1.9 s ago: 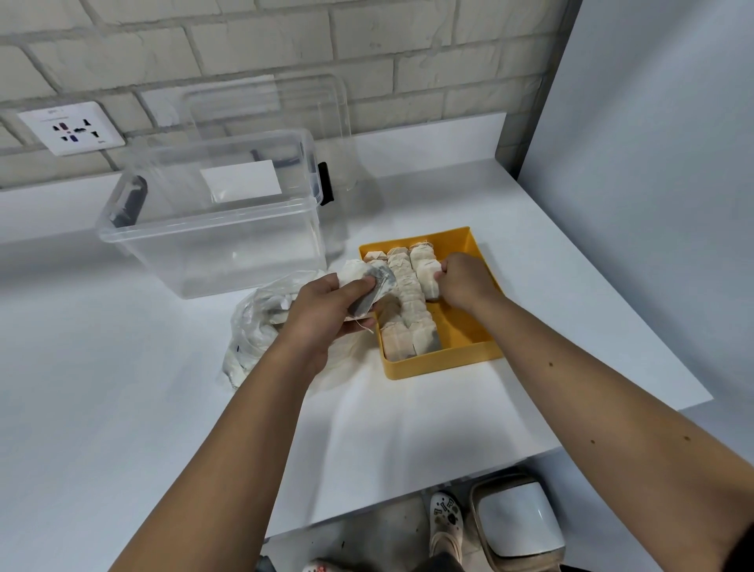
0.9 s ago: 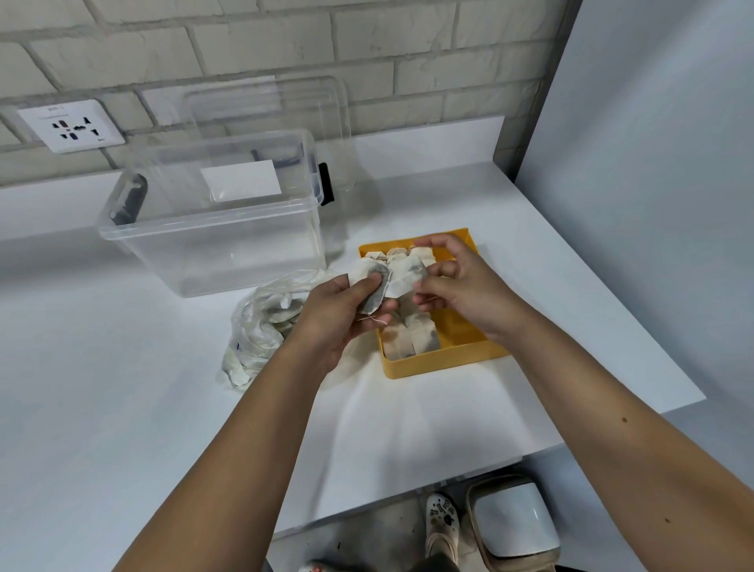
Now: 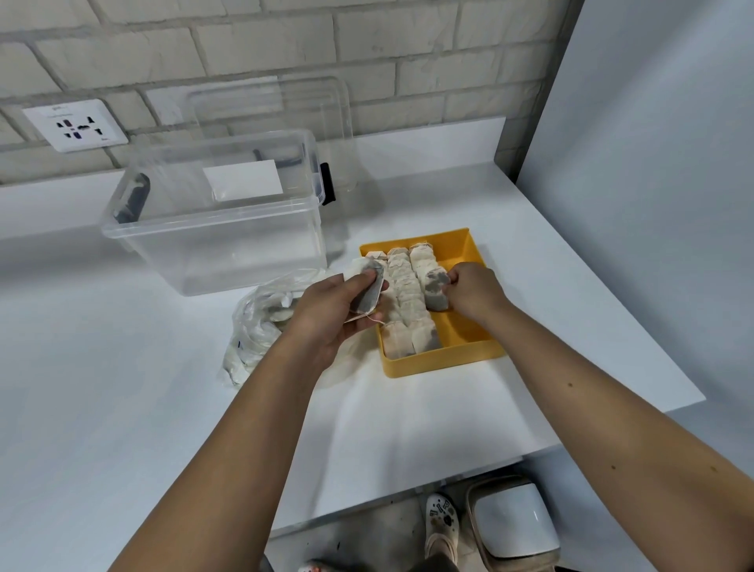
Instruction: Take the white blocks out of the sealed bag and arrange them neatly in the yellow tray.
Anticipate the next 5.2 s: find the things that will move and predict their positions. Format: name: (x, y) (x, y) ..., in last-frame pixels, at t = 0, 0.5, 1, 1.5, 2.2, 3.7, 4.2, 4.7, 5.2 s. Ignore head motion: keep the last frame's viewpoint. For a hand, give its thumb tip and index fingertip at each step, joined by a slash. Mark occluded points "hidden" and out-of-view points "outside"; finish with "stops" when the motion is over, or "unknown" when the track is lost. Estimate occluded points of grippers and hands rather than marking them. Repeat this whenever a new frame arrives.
clear plastic bag of sachets: (278, 329) (278, 329) (278, 329) (278, 329) (278, 329) (278, 329) (291, 342) (298, 339) (301, 335)
white sachet: (369, 289) (367, 289) (387, 286) (449, 292) (439, 295) hidden hidden hidden hidden
white sachet: (355, 269) (353, 270) (362, 274) (372, 279) (382, 284) (437, 302) stops
left hand: (373, 272)/(377, 279) (366, 274)/(373, 283) (376, 277)/(393, 282) (368, 270)/(376, 276) (380, 278)/(381, 283) (362, 277)/(368, 278) (281, 306)/(290, 301) (283, 320)/(296, 311) (293, 314)/(280, 316)
right hand: (446, 283)/(448, 291) (440, 279)/(443, 272) (402, 306)/(391, 276) (449, 275)/(450, 276) (447, 275)/(444, 279) (444, 302)/(454, 303) (310, 326)/(296, 323) (323, 319)/(304, 296) (311, 315)/(313, 310)

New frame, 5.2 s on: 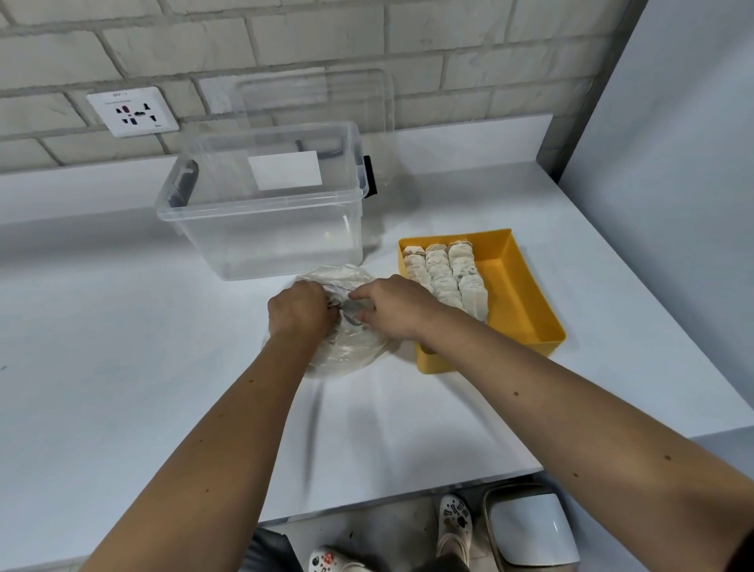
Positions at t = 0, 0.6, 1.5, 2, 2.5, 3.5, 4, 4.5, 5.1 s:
white sachet: hidden hidden (404, 259) (487, 308) (477, 315) (477, 304) hidden hidden hidden
white sachet: (356, 309) (338, 282) (344, 258) (414, 263) (424, 268) (492, 324) (485, 322) (494, 328) hidden
white sachet: hidden hidden (355, 295) (423, 299) (432, 306) (432, 300) (446, 300) (478, 282) (493, 326)
left hand: (329, 304)/(316, 306) (337, 294)/(335, 307) (353, 273)/(360, 279) (418, 277)/(423, 279) (428, 288)/(431, 292) (426, 283)/(430, 291) (429, 289)/(430, 288) (454, 271)/(449, 268) (428, 285)/(429, 291)
right hand: (350, 307)/(350, 301) (367, 277)/(356, 278) (414, 250)/(415, 247) (494, 299)/(497, 293) (482, 303)/(490, 293) (495, 322)/(500, 319) (483, 311)/(486, 283) (474, 298)/(469, 269) (489, 317)/(497, 316)

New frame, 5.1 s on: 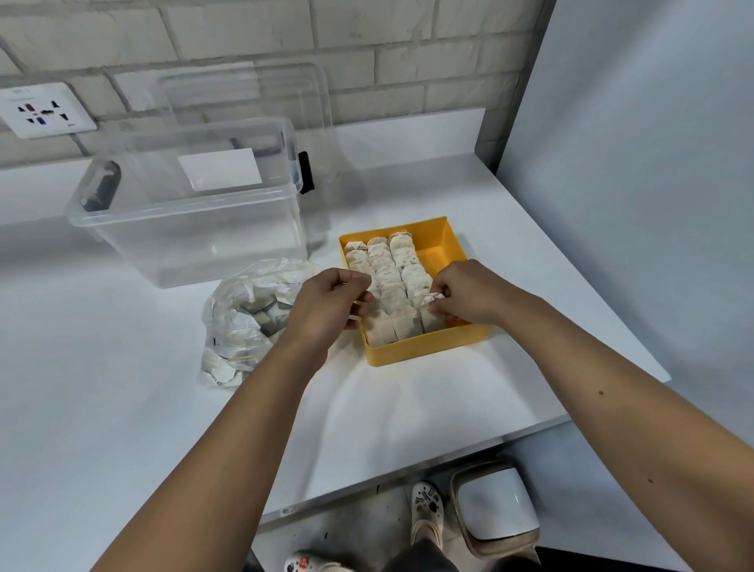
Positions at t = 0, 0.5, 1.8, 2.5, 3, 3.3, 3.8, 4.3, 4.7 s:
clear plastic bag of sachets: (262, 323) (262, 323) (271, 334) (272, 331) (276, 338) (276, 338) (269, 333) (275, 322) (275, 322)
white sachet: hidden hidden hidden hidden hidden hidden hidden (336, 266) (392, 267)
white sachet: hidden hidden hidden hidden (269, 300) (256, 295) (240, 294) (306, 275) (351, 273)
left hand: (364, 277)/(367, 282) (276, 269)/(282, 270) (268, 322)/(266, 294) (238, 288)/(237, 312) (254, 265)/(270, 299) (237, 293)/(238, 316) (220, 295)/(228, 311) (300, 281)/(310, 286) (338, 276)/(342, 283)
right hand: (430, 304)/(437, 303) (373, 281)/(376, 261) (292, 297)/(295, 299) (287, 329)/(301, 318) (268, 282)/(270, 285) (288, 289)/(280, 293) (281, 299)/(286, 305) (355, 272)/(339, 251) (388, 267)/(394, 268)

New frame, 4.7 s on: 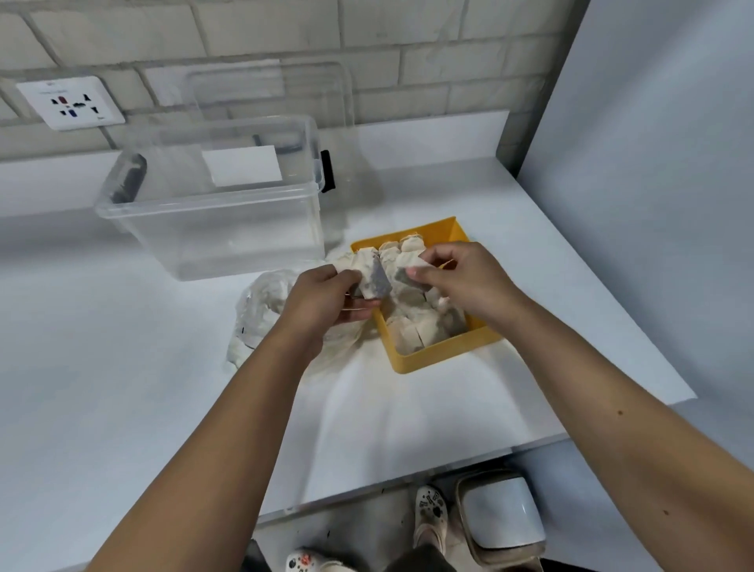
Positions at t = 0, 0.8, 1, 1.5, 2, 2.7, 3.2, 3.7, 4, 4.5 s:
white sachet: (412, 270) (452, 318) (452, 320) (449, 321) (448, 315) stops
white sachet: (370, 274) (379, 278) (379, 277) (390, 282) (398, 280) (419, 280) (458, 248) (443, 259) (445, 254) (445, 253)
left hand: (357, 277)/(360, 284) (368, 280)/(375, 285) (366, 277)/(374, 283) (377, 278)/(379, 286) (394, 271)/(392, 287) (409, 277)/(402, 292) (413, 266)/(421, 269) (402, 267)/(408, 268) (398, 268)/(404, 268) (388, 269)/(394, 269)
right hand: (408, 269)/(414, 271) (455, 321)/(466, 322) (464, 321)/(471, 314) (450, 313)/(458, 302) (450, 291)/(460, 290) (432, 276)/(429, 260) (459, 244)/(466, 240) (446, 241)/(450, 245) (457, 238)/(463, 239) (451, 230)/(455, 229)

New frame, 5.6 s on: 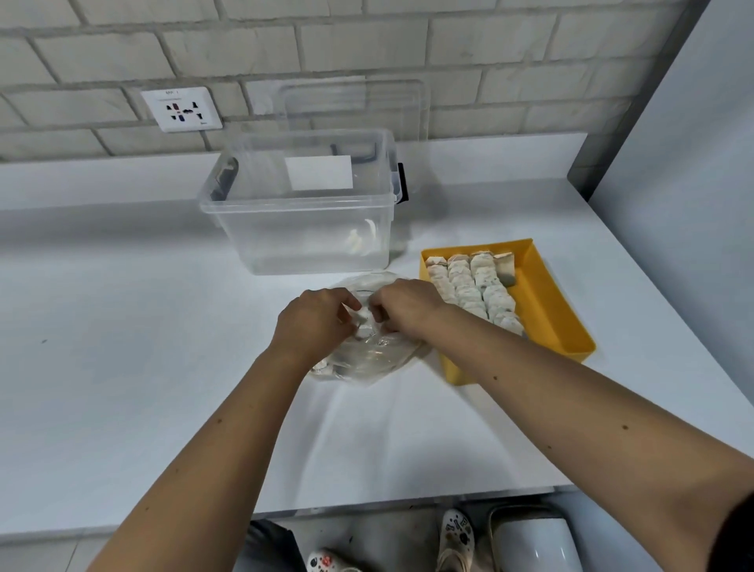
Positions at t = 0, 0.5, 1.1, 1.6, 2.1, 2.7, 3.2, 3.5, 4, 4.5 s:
bunch of white sachets: hidden (353, 294) (327, 280) (343, 280) (326, 285) (346, 278) (341, 278) (339, 279) (325, 276) (371, 287)
white sachet: hidden hidden hidden hidden hidden hidden hidden hidden (360, 325) (401, 258)
left hand: (354, 321)/(360, 308) (347, 291)/(340, 298) (318, 279)/(317, 282) (346, 281)/(349, 286) (318, 285)/(326, 287) (334, 282)/(354, 280) (345, 285)/(348, 290) (340, 285)/(342, 285) (325, 281)/(329, 279) (373, 298)/(379, 302)
right hand: (390, 319)/(379, 320) (366, 284)/(368, 289) (374, 296)/(380, 296) (359, 276)/(367, 283) (343, 315)/(345, 322) (377, 270)/(382, 269) (373, 279)/(379, 286) (357, 328)/(355, 327) (360, 310)/(366, 315) (419, 270)/(420, 262)

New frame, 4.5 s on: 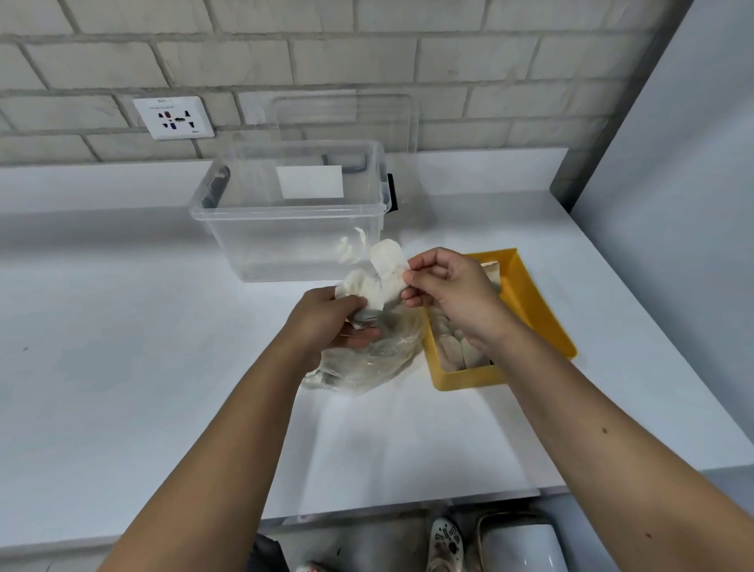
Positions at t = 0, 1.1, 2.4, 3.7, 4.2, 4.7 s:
bunch of white sachets: (360, 294) (389, 288) (420, 286) (445, 288) (442, 288) (433, 287)
white sachet: (390, 265) (410, 272) (487, 280) (504, 266) stops
white sachet: hidden hidden hidden (462, 294) (516, 287) (503, 295)
left hand: (363, 304)/(368, 308) (394, 300)/(392, 301) (426, 291)/(422, 290) (454, 294)/(452, 294) (446, 291)/(446, 291) (436, 287)/(433, 288)
right hand: (407, 277)/(408, 270) (409, 282)/(426, 276) (510, 275)/(502, 262) (466, 285)/(473, 285) (524, 285)/(533, 282) (503, 288)/(507, 285)

